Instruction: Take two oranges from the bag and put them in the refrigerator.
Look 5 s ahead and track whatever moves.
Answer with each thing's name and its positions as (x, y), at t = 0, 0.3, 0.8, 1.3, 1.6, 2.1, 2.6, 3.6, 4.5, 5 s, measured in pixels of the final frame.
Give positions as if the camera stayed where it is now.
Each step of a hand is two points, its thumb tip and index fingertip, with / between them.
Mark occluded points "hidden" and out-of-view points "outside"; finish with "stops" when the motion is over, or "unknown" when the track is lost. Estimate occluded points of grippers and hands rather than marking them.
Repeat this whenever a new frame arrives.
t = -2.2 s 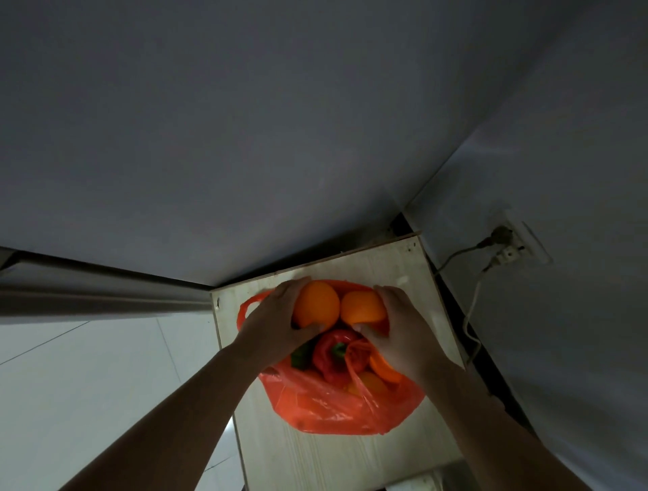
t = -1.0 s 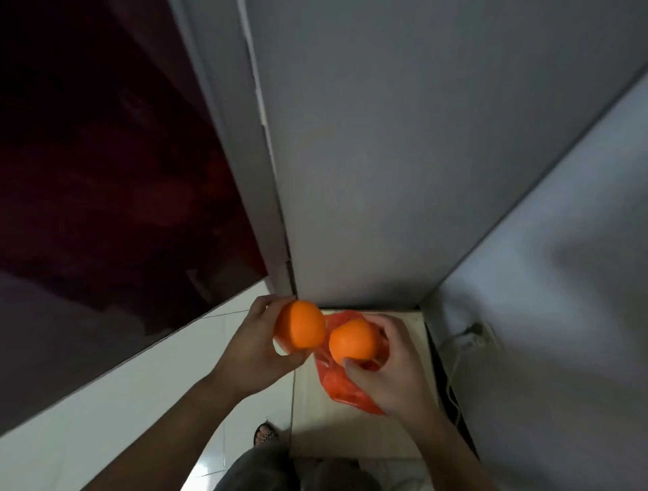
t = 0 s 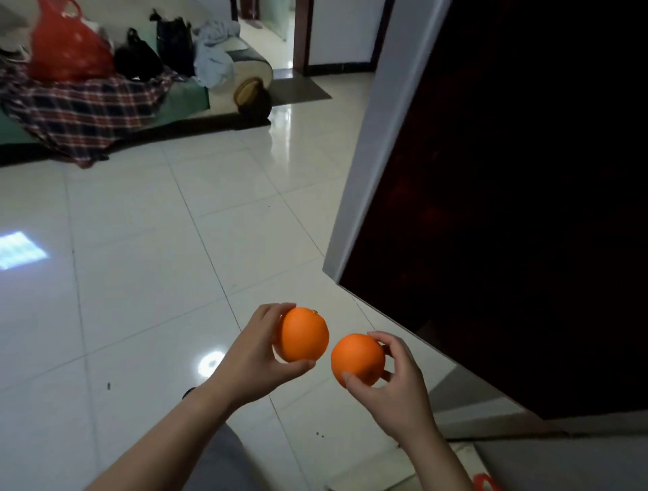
orange: (302, 335) (205, 224) (132, 137) (231, 86) (298, 89) (391, 90) (481, 134) outside outside outside
orange: (357, 360) (251, 244) (173, 149) (259, 101) (317, 107) (396, 112) (477, 157) outside outside outside
left hand: (316, 365)/(299, 304) (215, 247)/(211, 199) (147, 153)/(129, 117) (238, 97)/(230, 73) (300, 100)/(304, 75) (386, 99)/(401, 85) (470, 141)/(497, 129) outside outside outside
right hand: (343, 377)/(366, 334) (241, 255)/(257, 220) (162, 161)/(174, 131) (252, 106)/(264, 86) (308, 108)/(325, 98) (387, 111)/(408, 107) (466, 153)/(495, 158) outside outside outside

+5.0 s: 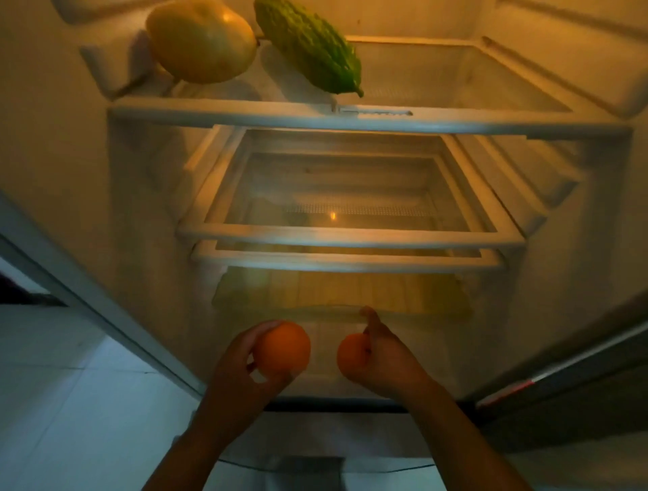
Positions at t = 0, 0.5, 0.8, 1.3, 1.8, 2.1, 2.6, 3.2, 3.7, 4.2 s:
orange: (282, 350) (261, 405) (252, 458) (243, 418) (282, 346) (277, 360) (273, 354) (279, 320) (278, 319) (277, 311)
orange: (357, 356) (352, 432) (354, 482) outside (362, 359) (348, 355) (344, 366) (313, 322) (310, 325) (312, 316)
translucent crisper drawer: (342, 294) (339, 330) (337, 351) (343, 360) stops
left hand: (299, 374)/(280, 322) (274, 440)/(257, 378) outside/(248, 423) (249, 461)/(239, 395) (292, 376)/(274, 314) (288, 384)/(269, 328) (286, 375)/(265, 323) (285, 328)/(275, 294) (285, 332)/(273, 298) (288, 324)/(272, 292)
right hand: (342, 364)/(363, 301) (332, 455)/(367, 360) outside/(373, 402) outside/(379, 421) (351, 376)/(367, 325) (338, 366)/(350, 325) (333, 375)/(345, 333) (304, 331)/(317, 296) (303, 340)/(318, 300) (304, 333)/(322, 305)

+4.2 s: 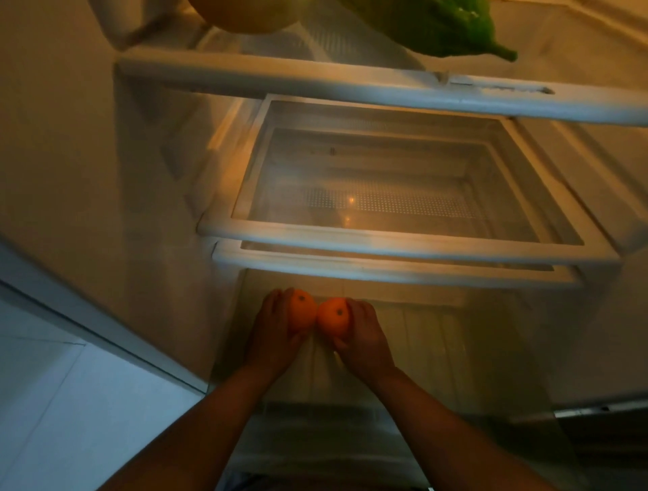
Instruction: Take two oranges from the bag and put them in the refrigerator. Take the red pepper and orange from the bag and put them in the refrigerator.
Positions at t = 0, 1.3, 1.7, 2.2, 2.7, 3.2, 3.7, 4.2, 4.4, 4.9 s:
left hand: (311, 327)/(293, 289) (311, 346)/(296, 316) (327, 384)/(319, 331) outside/(294, 463) outside unknown
right hand: (328, 337)/(346, 305) (328, 369)/(334, 324) (347, 390)/(361, 349) outside/(338, 479) outside unknown

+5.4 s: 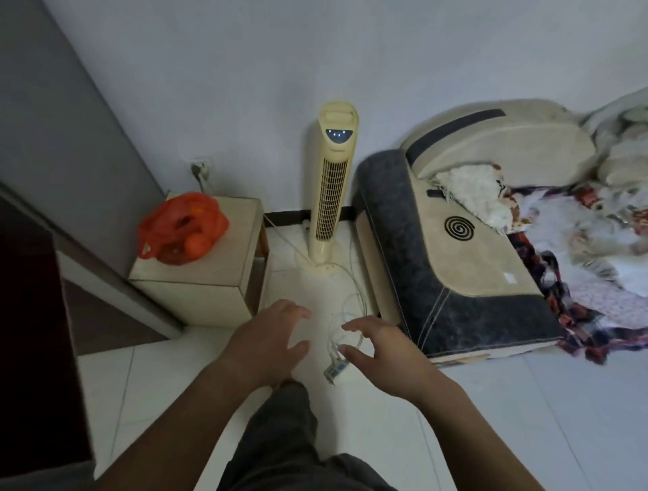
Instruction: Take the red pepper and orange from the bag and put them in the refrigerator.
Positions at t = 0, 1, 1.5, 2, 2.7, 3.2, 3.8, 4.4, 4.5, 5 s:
orange: hidden (197, 208) (197, 208) (193, 208) (198, 207) (206, 215) (203, 212) (174, 178) (166, 172) (152, 135)
red bell pepper: hidden (184, 224) (184, 224) (184, 224) (182, 220) (192, 227) (188, 225) (137, 189) (126, 182) (123, 145)
left hand: (314, 336)/(312, 305) (144, 205)/(130, 198) (151, 192)/(146, 192) (164, 219)/(162, 217) (177, 210)/(172, 204) (194, 219)/(181, 211) (191, 216)/(177, 207) (142, 173)/(123, 172) (133, 163)/(110, 163) (137, 120)/(97, 126)
right hand: (338, 343)/(339, 322) (186, 175)/(182, 170) (169, 169)/(174, 178) (180, 197)/(180, 198) (186, 197)/(183, 195) (201, 210)/(196, 202) (194, 207)/(193, 197) (161, 172)/(166, 159) (155, 165)/(157, 151) (155, 132)/(127, 113)

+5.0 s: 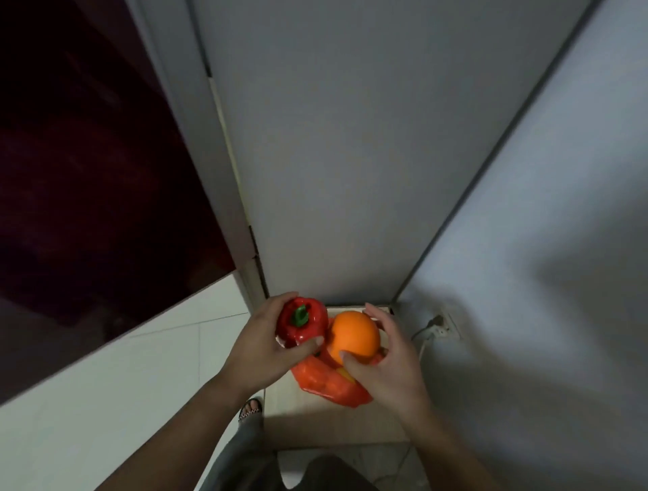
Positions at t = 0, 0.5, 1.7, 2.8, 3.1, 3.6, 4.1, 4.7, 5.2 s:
orange: (353, 338) (264, 403) outside outside outside outside outside (144, 65) (223, 96)
red bell pepper: (302, 323) (204, 426) outside outside outside outside (21, 106) (167, 67) (248, 108)
left hand: (324, 343)/(305, 292) (235, 446)/(182, 391) outside outside outside outside outside/(18, 87) (140, 68)/(166, 40) (229, 106)/(254, 85)
right hand: (337, 356)/(362, 304) (252, 442)/(257, 367) outside outside outside outside outside/(37, 106) (150, 85)/(176, 66) (223, 107)/(252, 103)

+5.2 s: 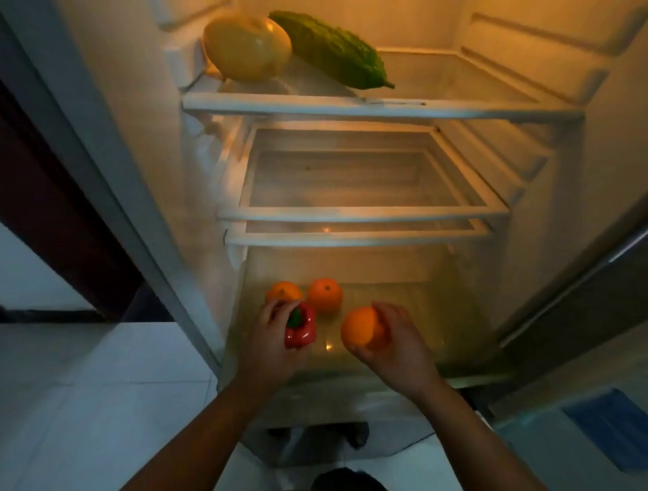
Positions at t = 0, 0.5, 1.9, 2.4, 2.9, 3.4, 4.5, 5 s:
orange: (364, 330) (360, 312) (368, 286) (368, 286) hidden hidden hidden hidden
red bell pepper: (299, 326) (306, 322) (314, 275) (350, 187) outside outside (381, 19) (381, 17)
green bitter gourd: (332, 51) (332, 51) (332, 51) (332, 51) (332, 51) (332, 51) (317, 39) (313, 58)
yellow potato: (247, 47) (247, 47) (247, 47) (247, 47) (247, 47) (264, 11) outside (259, 20)
left hand: (316, 345)/(296, 296) (326, 336)/(309, 292) (331, 300)/(310, 243) (344, 175)/(337, 125) (296, 50)/outside (282, 43)/outside (345, 34)/(337, 33) (282, 52)/outside
right hand: (350, 345)/(371, 298) (350, 319)/(358, 292) (344, 302)/(342, 240) (355, 236)/(371, 157) (420, 26)/outside outside (372, 32)/outside (370, 33)/outside

